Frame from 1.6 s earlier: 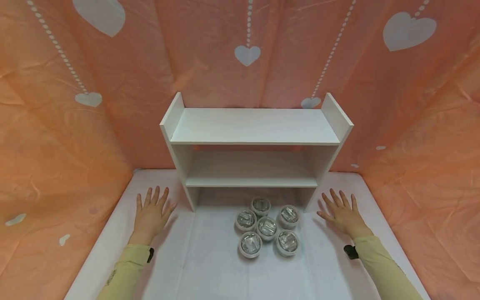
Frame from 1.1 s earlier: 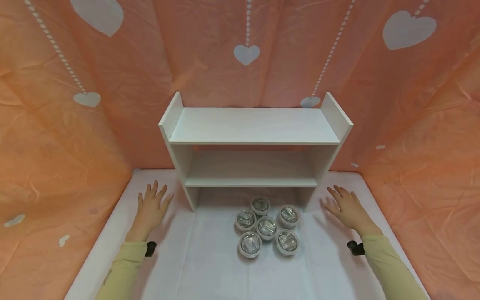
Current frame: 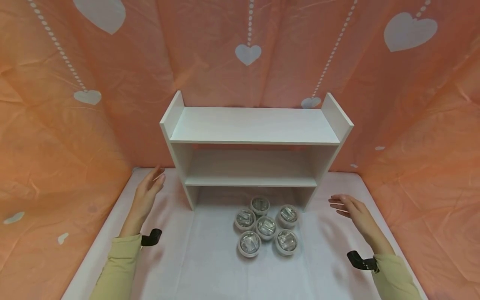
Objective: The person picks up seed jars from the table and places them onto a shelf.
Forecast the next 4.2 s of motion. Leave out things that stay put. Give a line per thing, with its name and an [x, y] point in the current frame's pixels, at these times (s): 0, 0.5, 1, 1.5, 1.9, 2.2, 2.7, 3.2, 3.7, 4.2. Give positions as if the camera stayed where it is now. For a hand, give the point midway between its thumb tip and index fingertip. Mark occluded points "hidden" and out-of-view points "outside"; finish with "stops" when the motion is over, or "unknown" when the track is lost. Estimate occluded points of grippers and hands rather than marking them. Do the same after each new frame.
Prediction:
left hand: [159, 170] [165, 164] [173, 163] stops
right hand: [332, 198] [320, 210] [305, 216] [300, 221] [297, 225] [296, 226] [293, 227] [287, 231] [284, 239] [284, 241]

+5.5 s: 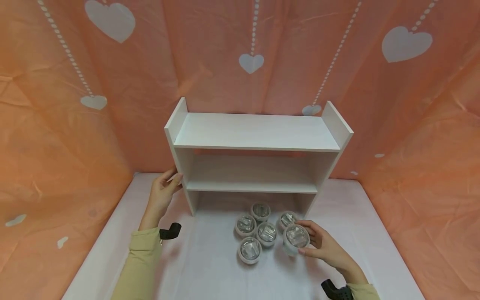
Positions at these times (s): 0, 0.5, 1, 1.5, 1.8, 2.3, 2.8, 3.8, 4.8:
clear lidded seed jar with teal label: [295, 239] [293, 225] [289, 215] [280, 205] [273, 199] [264, 190] [259, 168] [234, 126] [216, 123]
right hand: [294, 236] [293, 224] [288, 214] [279, 203] [272, 196] [262, 188] [258, 164] [232, 119] [218, 115]

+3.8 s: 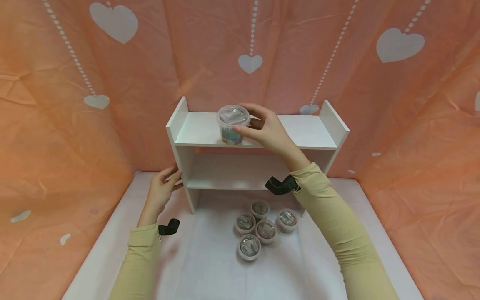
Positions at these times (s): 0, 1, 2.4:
clear lidded seed jar with teal label: [233, 124] [216, 122] [204, 119]
right hand: [231, 117] [218, 114] [231, 111]

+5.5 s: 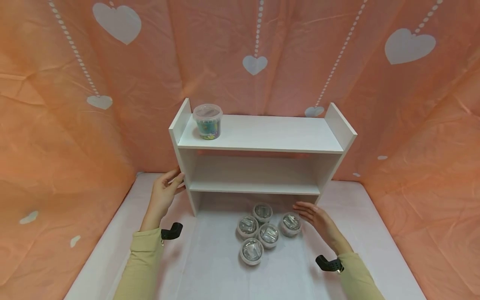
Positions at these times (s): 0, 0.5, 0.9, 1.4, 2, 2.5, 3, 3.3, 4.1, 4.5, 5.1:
right hand: [302, 206] [303, 207] [299, 208] [297, 211] [292, 218] [291, 221] [290, 223] [290, 223] [291, 225] [292, 225] [294, 221]

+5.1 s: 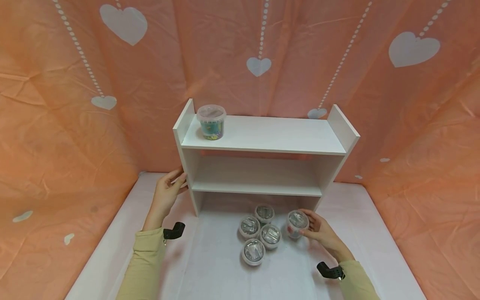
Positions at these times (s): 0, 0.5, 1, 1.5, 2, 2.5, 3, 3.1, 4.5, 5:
clear lidded seed jar with red label: [297, 223] [298, 220] [299, 217] [295, 213] [292, 211] [288, 203] [287, 193] [287, 192] [272, 154] [267, 144]
right hand: [296, 222] [297, 218] [298, 215] [293, 211] [291, 208] [287, 199] [286, 188] [286, 187] [271, 145] [267, 134]

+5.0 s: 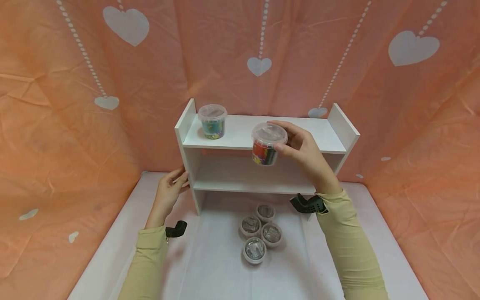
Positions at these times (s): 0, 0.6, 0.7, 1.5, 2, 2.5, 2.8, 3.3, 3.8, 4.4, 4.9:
clear lidded seed jar with red label: [268, 143] [261, 131] [261, 130] [259, 126] [258, 124] [257, 122] stops
right hand: [267, 133] [262, 122] [261, 120] [260, 117] [259, 117] [261, 115] [262, 115] [264, 111] [272, 113] [280, 116] [285, 122]

